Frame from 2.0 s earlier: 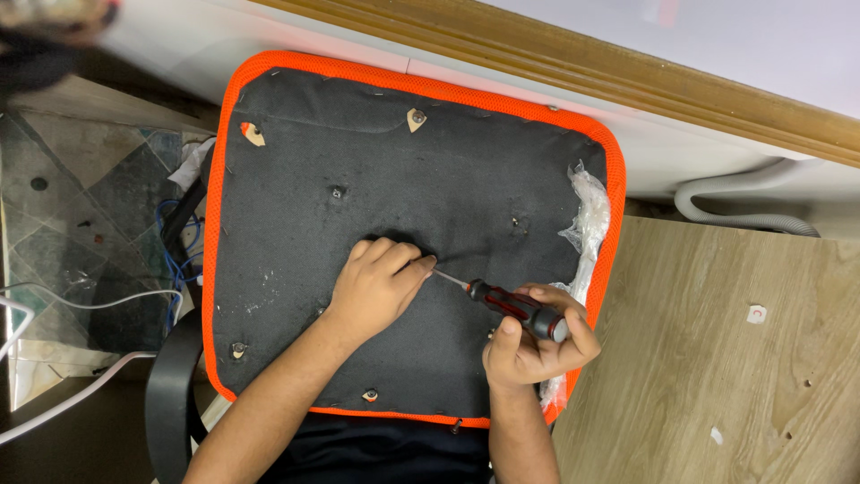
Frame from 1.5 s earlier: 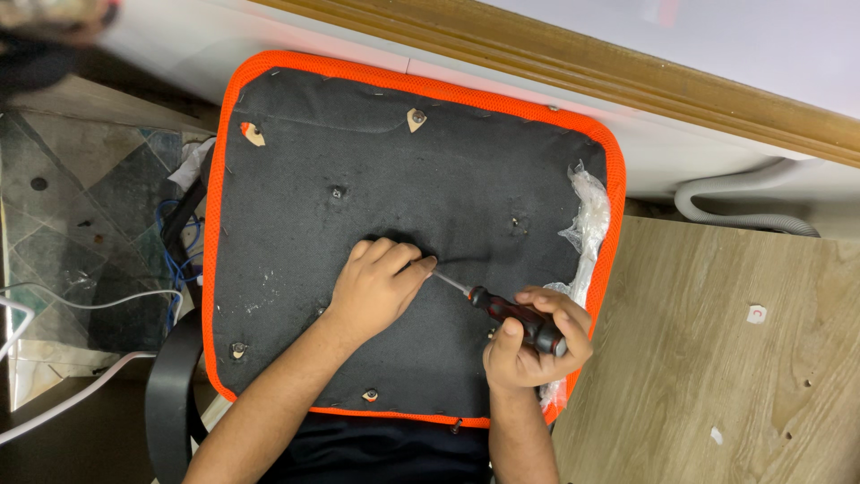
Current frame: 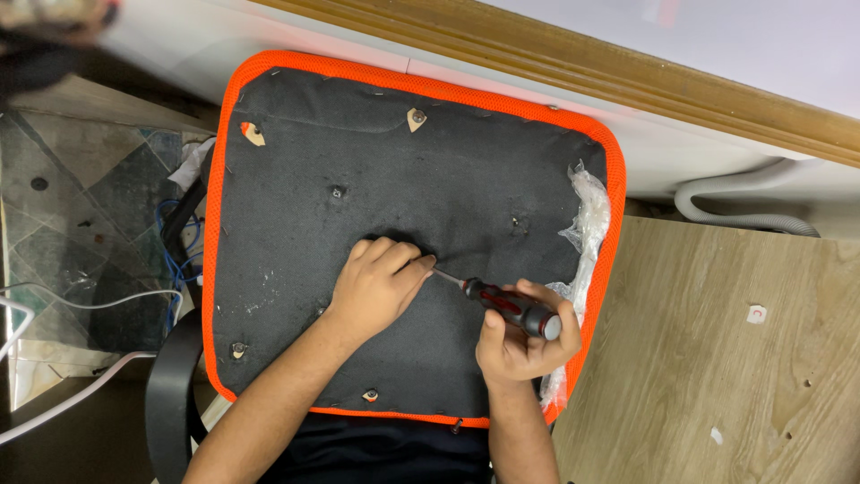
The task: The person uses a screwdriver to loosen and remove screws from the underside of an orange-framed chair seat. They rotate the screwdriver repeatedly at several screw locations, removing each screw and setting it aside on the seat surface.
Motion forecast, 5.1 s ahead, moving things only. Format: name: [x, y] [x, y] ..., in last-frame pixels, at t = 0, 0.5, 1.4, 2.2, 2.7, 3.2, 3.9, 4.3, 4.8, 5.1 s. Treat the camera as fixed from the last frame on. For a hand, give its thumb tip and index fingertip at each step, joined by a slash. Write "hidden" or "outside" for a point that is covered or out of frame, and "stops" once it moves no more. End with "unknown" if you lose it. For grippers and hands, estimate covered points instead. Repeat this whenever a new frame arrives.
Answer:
right hand: [495, 315]/[568, 299] [481, 326]/[555, 320] [461, 334]/[547, 308] [513, 319]/[578, 304] [517, 327]/[595, 297] [473, 296]/[540, 284] [481, 302]/[534, 268] [477, 300]/[534, 264] [481, 318]/[534, 268] [471, 303]/[525, 287]

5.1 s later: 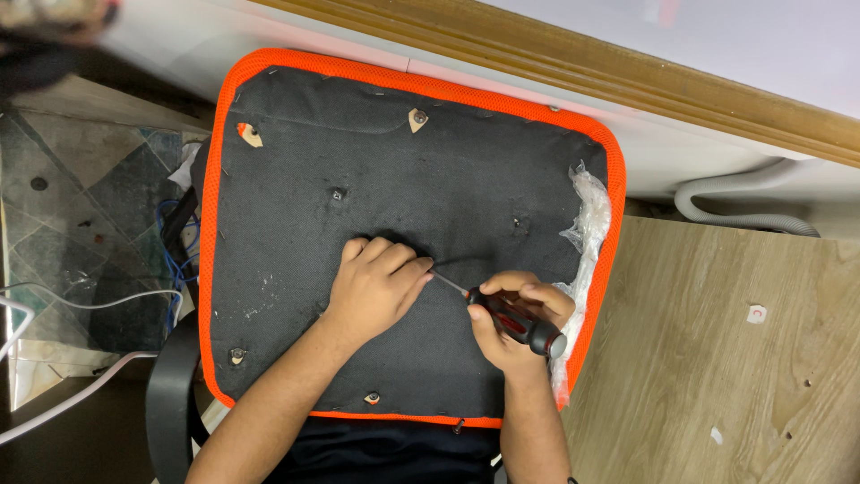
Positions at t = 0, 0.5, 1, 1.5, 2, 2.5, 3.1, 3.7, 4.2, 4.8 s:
red and black screwdriver: [504, 313] [495, 312] [504, 313] [508, 314] [495, 290] [498, 294] [502, 302] [506, 300] [505, 297] [488, 302]
right hand: [472, 304]/[526, 287] [471, 308]/[505, 278] [455, 303]/[502, 274] [457, 302]/[496, 294] [459, 293]/[485, 279] [468, 296]/[489, 271] [471, 301]/[505, 282] [495, 321]/[529, 270] [491, 302]/[534, 269] [464, 314]/[527, 276]

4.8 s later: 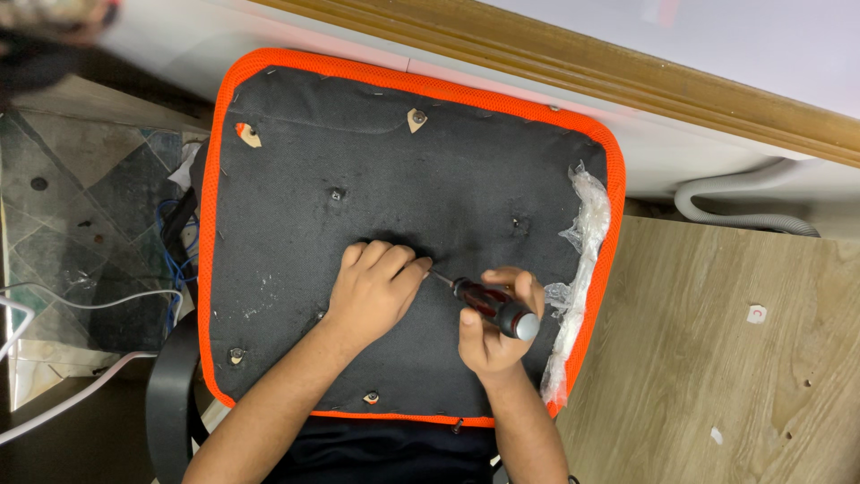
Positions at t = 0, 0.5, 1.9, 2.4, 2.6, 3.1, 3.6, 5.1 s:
red and black screwdriver: [488, 302] [493, 309] [502, 294] [514, 298] [517, 296] [519, 293] [520, 287] [505, 304]
right hand: [464, 314]/[527, 276] [469, 309]/[523, 288] [486, 303]/[513, 268] [499, 299]/[541, 263] [497, 300]/[538, 269] [500, 293]/[536, 266] [506, 291]/[540, 258] [488, 309]/[550, 295]

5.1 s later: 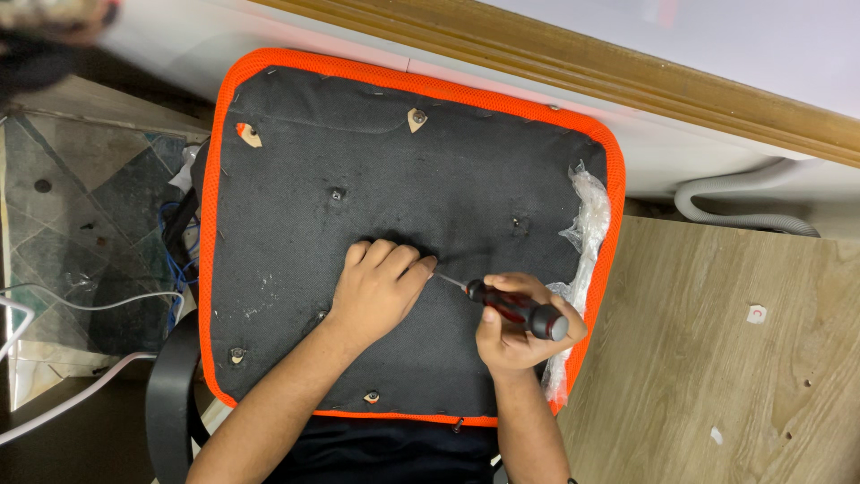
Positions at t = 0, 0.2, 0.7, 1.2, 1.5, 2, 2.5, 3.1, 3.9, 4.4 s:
red and black screwdriver: [505, 304] [505, 300] [497, 311] [497, 304] [495, 306] [490, 319] [495, 318] [502, 293] [506, 305] [504, 293]
right hand: [488, 310]/[550, 295] [489, 305]/[556, 282] [475, 310]/[552, 293] [478, 306]/[536, 291] [472, 307]/[524, 290] [461, 311]/[485, 291] [460, 302]/[515, 310] [478, 296]/[540, 287] [491, 313]/[571, 295] [476, 291]/[546, 275]

